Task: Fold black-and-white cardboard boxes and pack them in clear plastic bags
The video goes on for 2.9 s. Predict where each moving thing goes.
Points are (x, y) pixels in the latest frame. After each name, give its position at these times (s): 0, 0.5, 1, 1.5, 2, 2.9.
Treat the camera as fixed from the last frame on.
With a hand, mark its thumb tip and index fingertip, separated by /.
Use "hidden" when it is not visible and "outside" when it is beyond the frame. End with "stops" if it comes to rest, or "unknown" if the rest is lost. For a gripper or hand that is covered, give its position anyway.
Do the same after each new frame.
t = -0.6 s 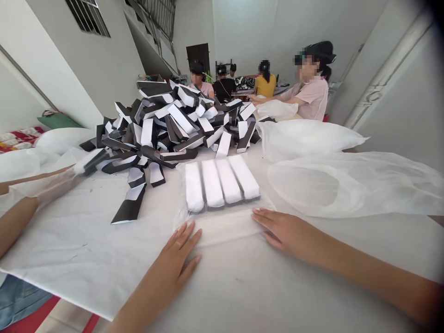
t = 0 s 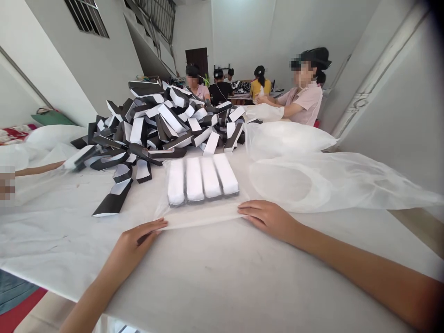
left hand: (160, 231)/(166, 225) (156, 223)/(157, 225) (176, 238)/(188, 218) (183, 231)/(189, 232) (180, 226)/(196, 216) (167, 246)/(172, 220)
right hand: (247, 216)/(238, 215) (246, 207)/(246, 214) (243, 217)/(235, 215) (224, 221)/(222, 225) (224, 209)/(224, 208) (242, 231)/(235, 205)

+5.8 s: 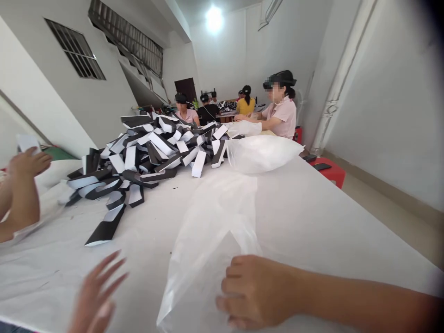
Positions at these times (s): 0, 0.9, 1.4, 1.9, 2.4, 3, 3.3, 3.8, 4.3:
clear plastic bag: (215, 236) (201, 195) (202, 234) (211, 234) (209, 233) (209, 234) (212, 233) (216, 232) (213, 241)
left hand: (144, 295)/(129, 250) (167, 233)/(179, 221) (196, 198)/(201, 188) (205, 195)/(208, 189) (191, 195)/(188, 188) (197, 243)/(198, 220) (189, 236)/(191, 221) (193, 249)/(201, 247) (158, 307)/(186, 255)
right hand: (228, 323)/(226, 312) (249, 196)/(234, 199) (238, 239)/(217, 225) unknown

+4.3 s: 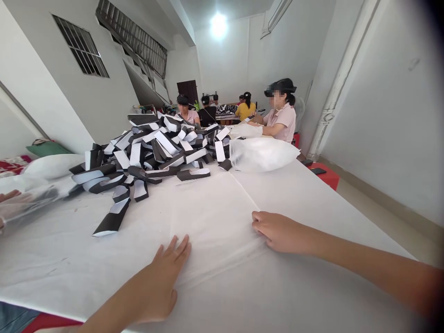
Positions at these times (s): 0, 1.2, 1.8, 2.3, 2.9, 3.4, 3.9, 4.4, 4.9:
clear plastic bag: (219, 231) (211, 208) stops
black-and-white cardboard box: (194, 174) (188, 172) (184, 163) (196, 156) (217, 144) hidden hidden hidden hidden
black-and-white cardboard box: hidden hidden hidden hidden hidden hidden hidden (175, 163) (191, 194)
left hand: (167, 290)/(192, 244) (200, 199)/(205, 202) (197, 194)/(201, 197) (198, 195)/(202, 198) (200, 194)/(203, 199) (197, 194)/(202, 198) (200, 196)/(204, 199) stops
right hand: (274, 239)/(269, 241) (191, 169)/(190, 162) (183, 168)/(179, 158) (207, 152)/(208, 153) (216, 144)/(223, 140) (190, 157)/(191, 153) (209, 147)/(211, 144) (183, 159)/(183, 156) (212, 151)/(211, 149)

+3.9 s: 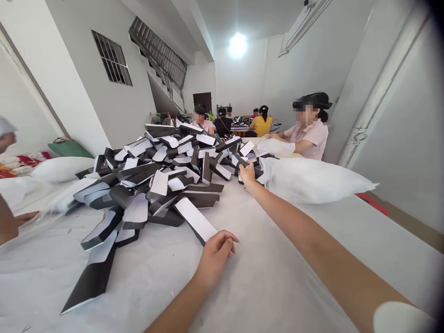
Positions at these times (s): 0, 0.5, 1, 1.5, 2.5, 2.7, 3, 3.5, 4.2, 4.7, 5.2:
black-and-white cardboard box: hidden hidden (237, 171) (282, 230) (284, 273) (284, 273) (274, 269) (260, 264) (270, 270) (283, 277) (279, 274)
black-and-white cardboard box: hidden (192, 179) (213, 226) (213, 226) (244, 229) (245, 232) (272, 247) (278, 238) (259, 244) (268, 248) (264, 246)
left hand: (232, 239)/(237, 244) (231, 243)/(238, 247) (233, 243)/(238, 247) (273, 311)/(282, 314) (254, 270)/(250, 244) (252, 269)/(250, 245) (283, 307)/(276, 264) (252, 275)/(256, 249) (262, 279)/(244, 232) (266, 282)/(252, 239) (258, 272)/(247, 241)
right hand: (236, 164)/(237, 160) (203, 175)/(203, 172) (251, 175)/(248, 171) (302, 219)/(296, 228) (304, 257)/(292, 226) (307, 253)/(306, 213) (313, 271)/(294, 232) (314, 279)/(302, 234) (293, 276)/(273, 255) (306, 282)/(281, 259) (311, 255)/(289, 228)

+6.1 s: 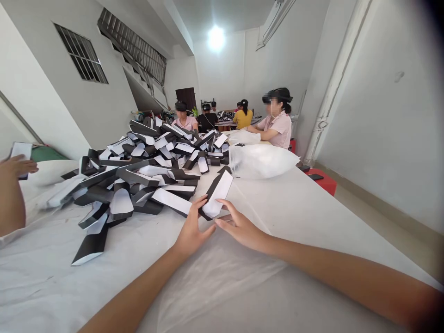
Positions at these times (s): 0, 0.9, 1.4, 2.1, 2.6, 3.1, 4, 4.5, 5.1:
clear plastic bag: (222, 264) (229, 236) (235, 233) (230, 218) (237, 237) (251, 231) (241, 231) (242, 239) (242, 239)
black-and-white cardboard box: (214, 195) (287, 205) (263, 254) (259, 236) (239, 231) (247, 199) (237, 188) stops
black-and-white cardboard box: (218, 193) (290, 193) (265, 243) (260, 224) (243, 227) (248, 194) (238, 185) stops
black-and-white cardboard box: (172, 202) (172, 202) (172, 202) (172, 202) (172, 202) (172, 202) (172, 202) (188, 207) (218, 187)
left hand: (216, 222)/(210, 199) (229, 211)/(236, 203) (237, 207)/(245, 199) (253, 286)/(266, 265) outside/(286, 321) (240, 250)/(237, 219) (216, 246)/(230, 235) (189, 213)/(196, 209) (184, 199)/(188, 187)
right hand: (217, 219)/(216, 201) (314, 231)/(305, 201) (281, 277)/(263, 238) (278, 228)/(262, 230) (248, 243)/(241, 217) (250, 216)/(241, 202) (261, 230)/(251, 217) (205, 215)/(201, 196) (233, 192)/(230, 190)

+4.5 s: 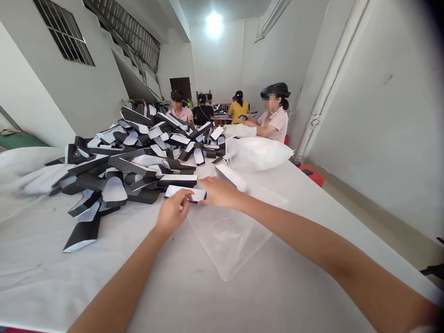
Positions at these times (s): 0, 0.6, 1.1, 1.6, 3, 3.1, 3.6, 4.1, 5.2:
clear plastic bag: (234, 227) (234, 227) (234, 227) (234, 227) (234, 227) (234, 227) (234, 227) (241, 238) (248, 223)
black-and-white cardboard box: (186, 194) (215, 176) (221, 170) (226, 164) (188, 206) (194, 216) (209, 190) (232, 204) (241, 195)
black-and-white cardboard box: (177, 180) (179, 179) (185, 166) (180, 167) (187, 212) (193, 222) (207, 199) (229, 212) (236, 200)
left hand: (185, 202)/(192, 198) (179, 189)/(184, 178) (183, 175)/(184, 162) (177, 156)/(182, 164) (194, 203)/(198, 209) (197, 205)/(202, 219) (191, 203)/(191, 212) (223, 209)/(220, 222) (255, 229)/(253, 239)
right hand: (201, 204)/(198, 185) (228, 183)/(226, 181) (232, 180)/(227, 178) (236, 180)/(232, 172) (217, 206)/(210, 182) (214, 220)/(203, 194) (217, 202)/(210, 185) (244, 215)/(230, 196) (246, 224)/(240, 210)

